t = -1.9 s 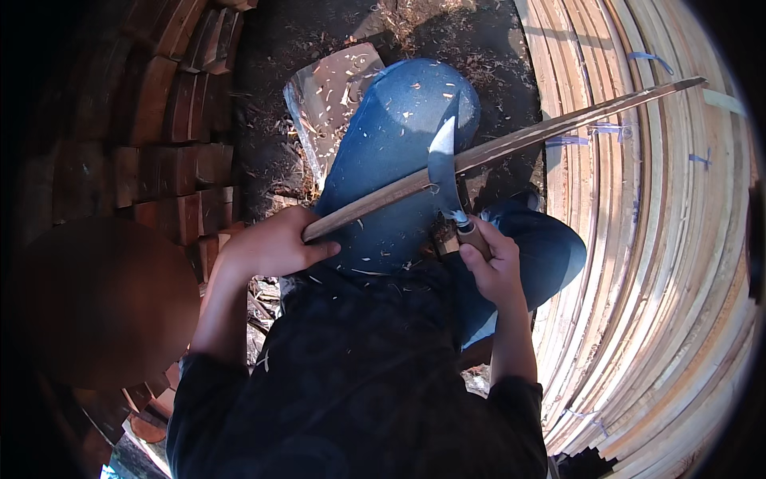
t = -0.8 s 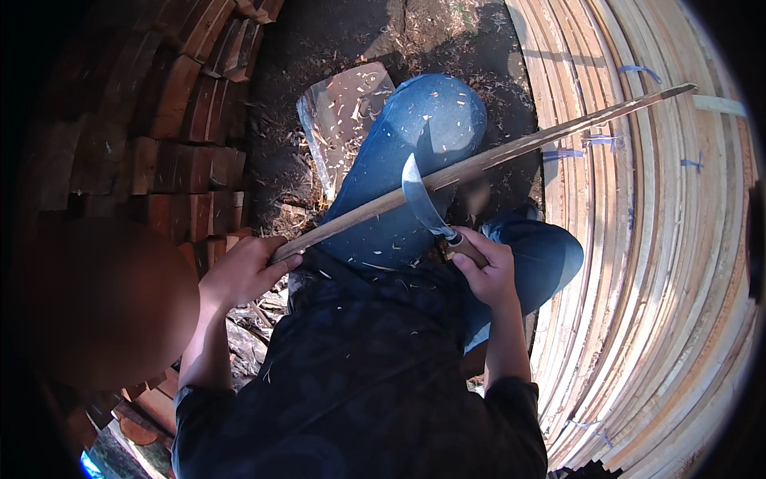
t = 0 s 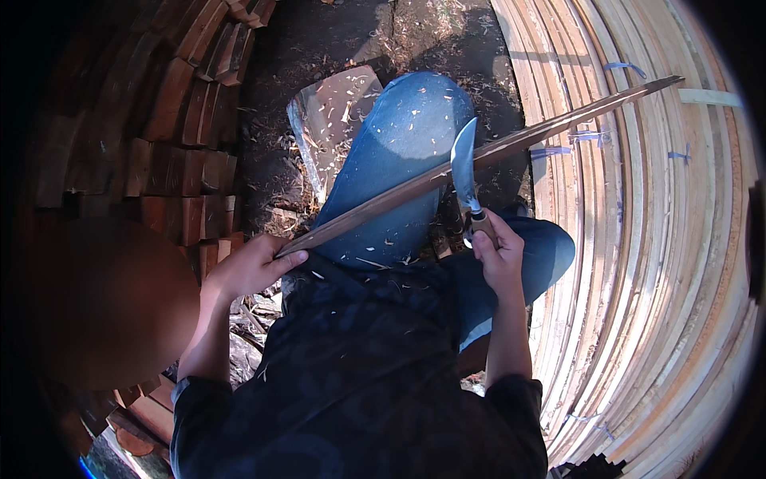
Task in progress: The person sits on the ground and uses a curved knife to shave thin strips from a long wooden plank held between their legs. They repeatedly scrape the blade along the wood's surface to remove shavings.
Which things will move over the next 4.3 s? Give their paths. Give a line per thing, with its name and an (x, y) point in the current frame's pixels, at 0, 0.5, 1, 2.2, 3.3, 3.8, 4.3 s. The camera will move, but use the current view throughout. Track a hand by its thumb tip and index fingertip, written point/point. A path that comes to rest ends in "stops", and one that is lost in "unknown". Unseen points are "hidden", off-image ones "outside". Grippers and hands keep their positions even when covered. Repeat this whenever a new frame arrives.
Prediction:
long narrow dark wooden plank: (476, 158) (465, 166) (461, 172) (442, 190) (431, 188) (408, 189) (423, 176)
curved knife with wooden handle: (467, 192) (448, 198) (438, 207) (407, 226) (424, 224) (393, 223) (419, 208)
left hand: (305, 256)/(285, 265) (310, 259)/(291, 266) (313, 266)/(294, 270) (289, 287)/(279, 275) (266, 309)/(249, 294) (263, 301)/(253, 283) (262, 302)/(252, 287)
right hand: (473, 229)/(478, 202) (469, 232)/(466, 209) (454, 246)/(457, 218) (422, 267)/(424, 252) (430, 268)/(426, 255) (411, 270)/(419, 247) (434, 254)/(436, 231)

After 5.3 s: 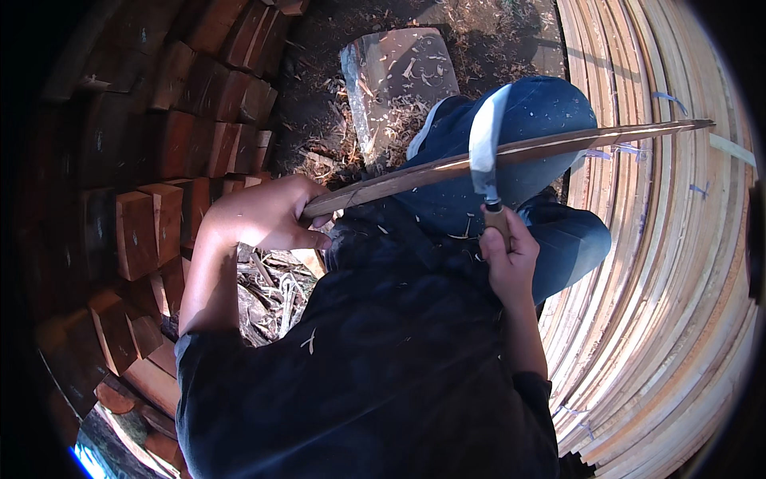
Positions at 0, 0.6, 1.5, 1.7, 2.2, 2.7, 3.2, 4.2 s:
long narrow dark wooden plank: (505, 153) (492, 160) (489, 164) (487, 166) (471, 171) (474, 167) (465, 175) (461, 164)
curved knife with wooden handle: (485, 176) (456, 195) (423, 203) (424, 206) (489, 185) (496, 186) (399, 223) (493, 175)
left hand: (326, 248)/(311, 229) (326, 256)/(323, 231) (328, 254)/(317, 232) (330, 254)/(321, 232) (329, 256)/(321, 235) (313, 251)/(317, 235) (299, 244)/(286, 226) (301, 229)/(295, 220)
right hand: (491, 227)/(489, 205) (479, 247)/(484, 219) (467, 248)/(463, 220) (479, 242)/(473, 217) (468, 253)/(467, 226) (464, 257)/(465, 231) (465, 258)/(447, 244) (458, 248)/(454, 220)

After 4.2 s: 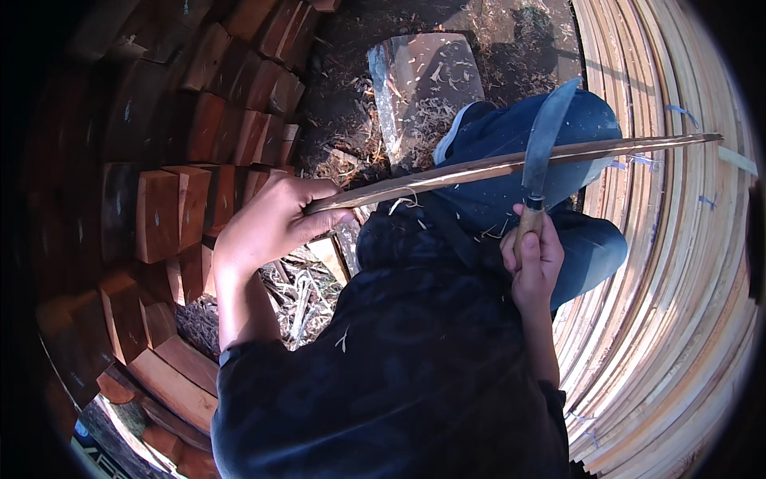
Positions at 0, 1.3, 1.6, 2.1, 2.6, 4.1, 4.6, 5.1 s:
long narrow dark wooden plank: (509, 162) (482, 155) (482, 152) (507, 146) (633, 142) (605, 153) (609, 152) (596, 150)
curved knife with wooden handle: (534, 175) (512, 177) (430, 200) (531, 175) (621, 220) (536, 180) (603, 179) (581, 169)
left hand: (347, 215)/(340, 206) (303, 217)/(304, 197) (300, 218)/(300, 196) (310, 210)/(304, 196) (508, 181)/(520, 101) (482, 197)/(457, 188) (477, 194)/(453, 187) (470, 191)/(445, 186)
right hand: (500, 243)/(495, 217) (531, 238)/(495, 221) (490, 245)/(475, 222) (562, 226)/(519, 218) (608, 256)/(597, 234) (546, 215)/(568, 196) (586, 207)/(602, 194) (575, 200)/(592, 186)

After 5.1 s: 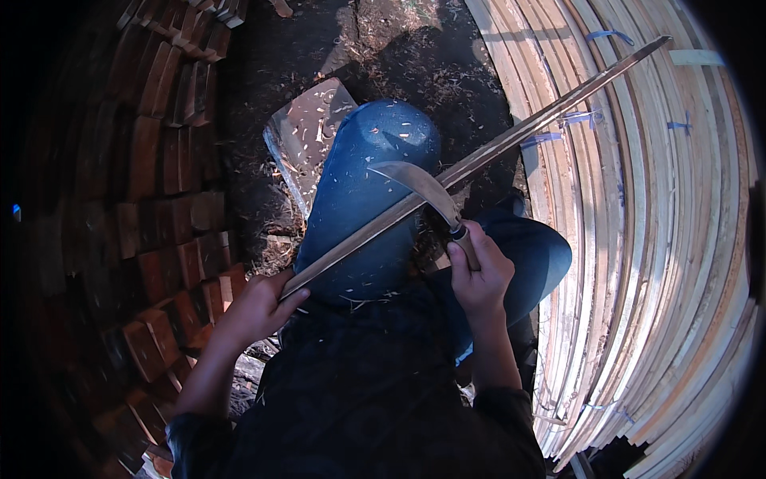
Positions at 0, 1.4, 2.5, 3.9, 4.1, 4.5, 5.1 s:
long narrow dark wooden plank: (469, 164) (443, 183) (446, 171) (457, 156) stops
curved knife with wooden handle: (443, 205) (449, 225) (403, 230) (440, 190) (477, 170) (448, 194) (520, 158)
left hand: (308, 293)/(296, 289) (307, 291)/(294, 286) (305, 288)/(293, 283) (298, 287)/(288, 284) (297, 287)/(286, 285) (293, 287)/(288, 279) (301, 286)/(292, 283)
right hand: (446, 244)/(461, 221) (453, 262)/(472, 242) (442, 256)/(458, 236) (466, 225)/(485, 206) (483, 217)/(501, 200) (473, 226)/(490, 209) (501, 204)/(520, 191)

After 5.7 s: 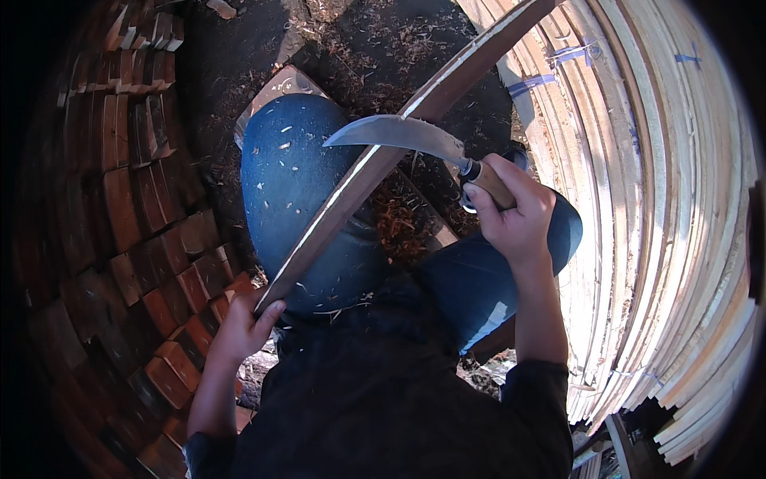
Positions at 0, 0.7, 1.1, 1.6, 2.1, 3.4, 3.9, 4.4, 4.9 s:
long narrow dark wooden plank: (414, 115) (412, 122) (401, 135) (399, 130) (399, 125) (408, 88) (416, 69) (414, 79) (421, 73)
curved knife with wooden handle: (434, 141) (397, 189) (451, 123) (472, 101) (396, 171) (490, 70) (456, 92) (403, 126) (507, 62)
left hand: (282, 304)/(279, 308) (281, 308)/(274, 310) (282, 315)/(273, 319) (277, 318)/(268, 326) (269, 321)/(264, 315) (283, 286)/(289, 310) stops
right hand: (460, 193)/(482, 167) (448, 203)/(469, 181) (459, 179)/(478, 163) (476, 150)/(488, 145) (450, 178)/(472, 162) (490, 111)/(518, 134) (462, 132)/(496, 149) (435, 149)/(478, 161) (492, 106)/(519, 131)

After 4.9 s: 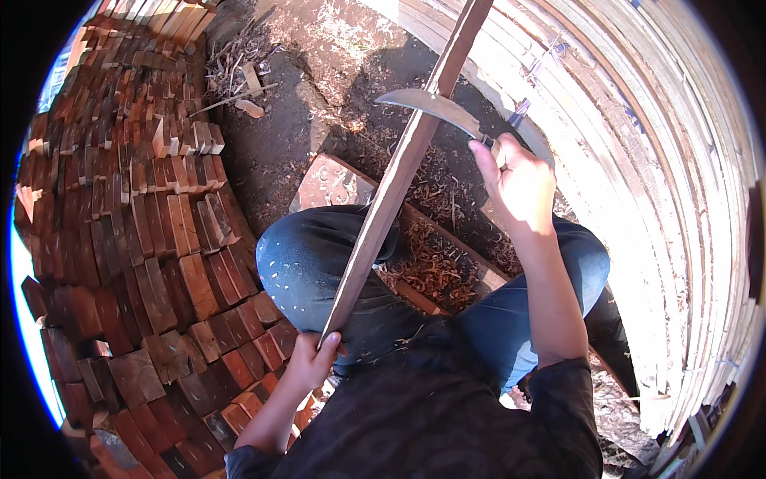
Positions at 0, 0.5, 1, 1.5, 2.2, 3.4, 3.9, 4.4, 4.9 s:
long narrow dark wooden plank: (412, 145) (413, 143) (425, 136) (442, 110) (456, 101) (443, 108) (452, 111) (452, 113) (451, 106)
curved knife with wooden handle: (457, 119) (419, 164) (456, 108) (425, 158) (418, 158) (455, 90) (485, 61) (490, 59) (467, 52)
left hand: (335, 333)/(340, 355) (336, 335)/(341, 356) (340, 338)/(343, 356) (341, 340)/(344, 345) (341, 338)/(346, 340) (340, 340)/(342, 345) (348, 345)/(338, 357) stops
right hand: (456, 163)/(490, 174) (439, 184)/(476, 189) (468, 138)/(499, 141) (451, 165)/(488, 164) (450, 149)/(488, 151) (479, 110)/(509, 115) (506, 85)/(537, 101) (508, 80)/(536, 94) (484, 72)/(516, 79)

